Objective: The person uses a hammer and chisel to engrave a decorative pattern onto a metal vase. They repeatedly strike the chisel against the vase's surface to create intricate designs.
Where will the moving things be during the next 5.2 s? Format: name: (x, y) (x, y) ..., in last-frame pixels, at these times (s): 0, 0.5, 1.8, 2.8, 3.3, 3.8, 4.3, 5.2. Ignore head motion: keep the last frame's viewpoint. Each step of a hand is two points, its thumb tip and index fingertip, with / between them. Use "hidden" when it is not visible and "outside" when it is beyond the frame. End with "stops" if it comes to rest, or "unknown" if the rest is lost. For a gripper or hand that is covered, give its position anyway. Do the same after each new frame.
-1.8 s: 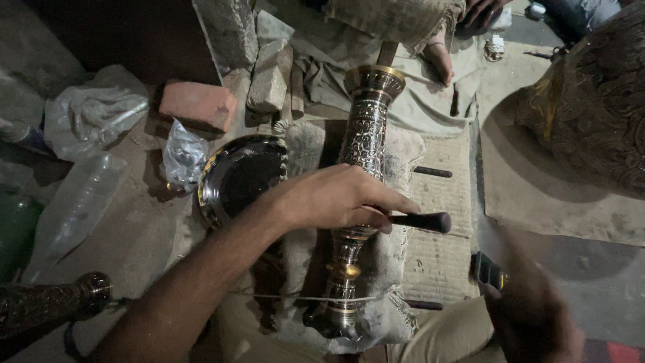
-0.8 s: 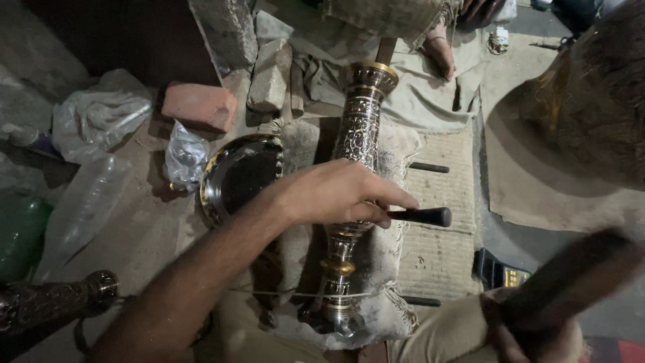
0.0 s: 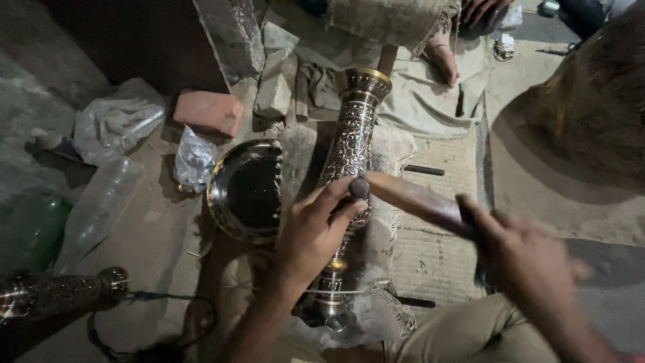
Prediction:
dark-handled engraving chisel: (358, 191) (357, 188) (355, 188) (401, 219) stops
flat wooden mallet stick: (448, 215) (473, 170) (492, 180) (450, 282) (493, 274) (529, 289) (470, 278) (473, 280)
left hand: (363, 208)/(353, 179) (366, 206)/(357, 175) (365, 207)/(357, 176) (381, 228)/(398, 221) (383, 233)/(404, 220) (383, 234)/(409, 219) (382, 233)/(408, 223) (377, 230)/(403, 219)
right hand: (481, 243)/(470, 203) (509, 203)/(494, 145) (521, 195)/(519, 141) (427, 346)/(449, 296) (440, 309)/(471, 278) (446, 309)/(478, 280) (453, 312)/(489, 280) (454, 302)/(485, 292)

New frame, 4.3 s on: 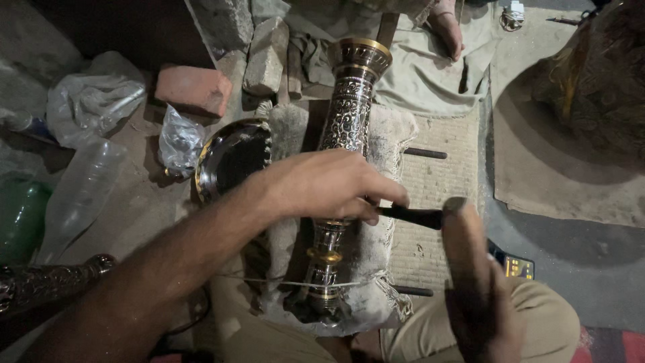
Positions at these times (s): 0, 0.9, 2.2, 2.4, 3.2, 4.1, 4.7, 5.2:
dark-handled engraving chisel: (403, 214) (403, 214) (361, 179) (369, 192) hidden (371, 188) (377, 190) (331, 216)
flat wooden mallet stick: (470, 267) (472, 270) (482, 239) (446, 209) (479, 196) (507, 170) (493, 190) (492, 207)
left hand: (379, 226)/(407, 214) (374, 222)/(402, 210) (368, 198)/(362, 170) (369, 206)/(363, 179) (362, 204)/(360, 181) (367, 206)/(365, 177) (374, 207)/(380, 182) (367, 213)/(363, 194)
right hand: (451, 302)/(490, 270) (452, 292)/(484, 282) (454, 275)/(489, 231) (475, 233)/(460, 198) (520, 219)/(523, 155) (517, 209)/(513, 150) (534, 210)/(534, 161) (538, 220)/(542, 171)

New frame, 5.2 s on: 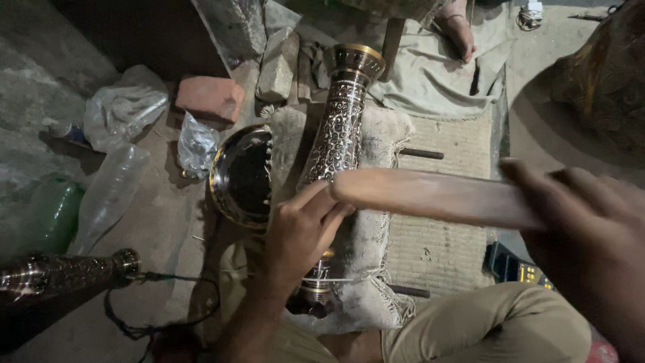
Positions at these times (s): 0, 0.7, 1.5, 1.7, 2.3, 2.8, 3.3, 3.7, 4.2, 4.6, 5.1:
dark-handled engraving chisel: (316, 210) (266, 240) (351, 205) (353, 209) (360, 206) (357, 210) (362, 206) (367, 219) (306, 182) (310, 180) (304, 190)
flat wooden mallet stick: (469, 201) (315, 317) (418, 254) (428, 253) (463, 249) (528, 291) (468, 260) (481, 301) (442, 211) (447, 160) (408, 162)
left hand: (352, 208)/(346, 189) (286, 243)/(266, 225) (336, 215)/(369, 198) (337, 219)/(366, 201) (339, 219)/(367, 205) (335, 219)/(364, 204) (338, 215)/(368, 202) (344, 225)/(369, 218) (322, 194)/(308, 177) (329, 192)/(310, 167) (327, 192)/(316, 174)
right hand: (515, 214)/(513, 162) (359, 328)/(344, 294) (412, 289)/(438, 252) (418, 286)/(442, 251) (458, 277)/(494, 249) (460, 279)/(502, 253) (466, 281)/(512, 257) (457, 294)/(504, 271) (460, 242)/(467, 199) (476, 196)/(493, 134) (470, 191)/(437, 117)

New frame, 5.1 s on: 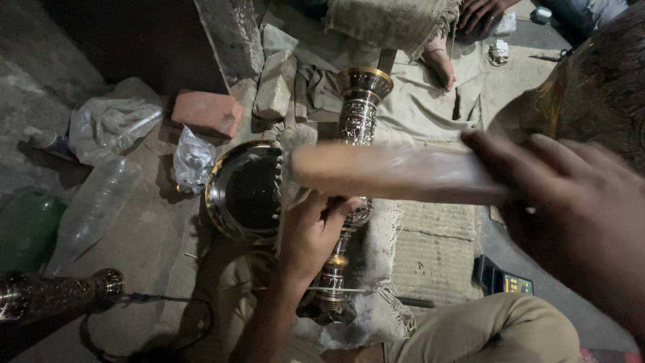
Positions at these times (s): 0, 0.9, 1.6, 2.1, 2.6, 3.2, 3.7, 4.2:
dark-handled engraving chisel: (335, 202) (336, 200) (341, 195) (322, 201) (349, 208) hidden hidden hidden
flat wooden mallet stick: (438, 175) (438, 174) (478, 174) (448, 177) (503, 160) (456, 197) (444, 203) (456, 194)
left hand: (357, 203)/(346, 186) (355, 204)/(350, 186) (357, 206)/(346, 184) (349, 203)/(341, 200) (368, 209)/(357, 199) (348, 217)/(344, 206) (356, 216)/(344, 195) (351, 215)/(346, 203)
right hand: (493, 200)/(467, 137) (491, 193)/(477, 131) (532, 190)/(508, 134) (505, 211)/(500, 150) (499, 188)/(511, 147) (505, 209)/(482, 153) (505, 201)/(469, 153) (518, 204)/(491, 153)

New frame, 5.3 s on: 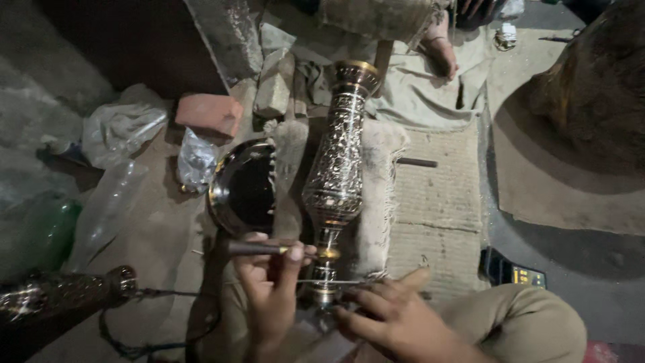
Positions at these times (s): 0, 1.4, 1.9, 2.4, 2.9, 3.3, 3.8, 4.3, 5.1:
dark-handled engraving chisel: (277, 249) hidden hidden (304, 186) (304, 192) (332, 190) (327, 189) (330, 190) (333, 192)
flat wooden mallet stick: (408, 285) (367, 158) (377, 161) (405, 147) (429, 158) (446, 149) (431, 156) (423, 165) (469, 165)
left hand: (295, 250)/(267, 236) (322, 196)/(309, 186) (327, 194)/(318, 189) (325, 195)/(316, 187) (329, 194)/(310, 181) (347, 198)/(339, 187) (343, 194)/(329, 180) (340, 194)/(330, 178) (344, 201)/(329, 175)
right hand: (369, 328)/(347, 308) (431, 163)/(392, 114) (429, 151)/(392, 112) (459, 164)/(425, 111) (499, 178)/(470, 132) (474, 183)/(463, 128) (483, 183)/(456, 120) (490, 177)/(454, 123) (498, 188)/(486, 121)

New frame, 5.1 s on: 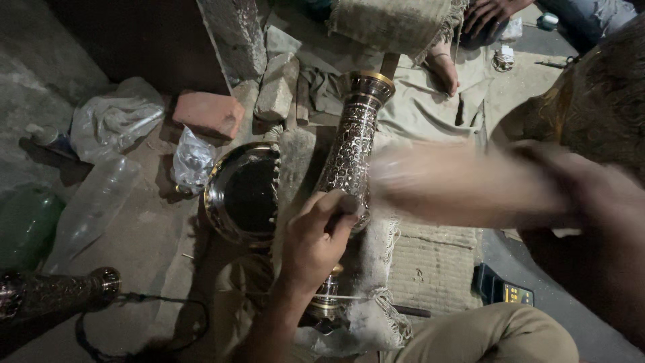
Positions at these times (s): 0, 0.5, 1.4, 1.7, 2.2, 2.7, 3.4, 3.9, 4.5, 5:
dark-handled engraving chisel: (347, 206) (335, 176) (370, 206) (375, 209) (372, 211) (377, 208) (392, 208) (396, 215) stops
flat wooden mallet stick: (494, 189) (467, 229) (476, 234) (495, 215) (504, 230) (489, 248) (503, 253) (550, 279) (532, 281) (500, 289)
left hand: (357, 215)/(343, 188) (350, 202)/(339, 173) (355, 223)/(382, 199) (358, 225)/(381, 200) (358, 228)/(383, 204) (360, 217)/(384, 202) (375, 225)/(400, 200) (373, 221)/(405, 204) (376, 229)/(404, 213) (377, 232)/(405, 213)
right hand: (521, 213)/(516, 146) (472, 274)/(483, 228) (469, 267)/(507, 222) (475, 266)/(501, 220) (488, 279)/(516, 243) (500, 280)/(530, 248) (475, 296)/(504, 254) (464, 295)/(502, 270) (461, 280)/(494, 253) (463, 281)/(493, 253)

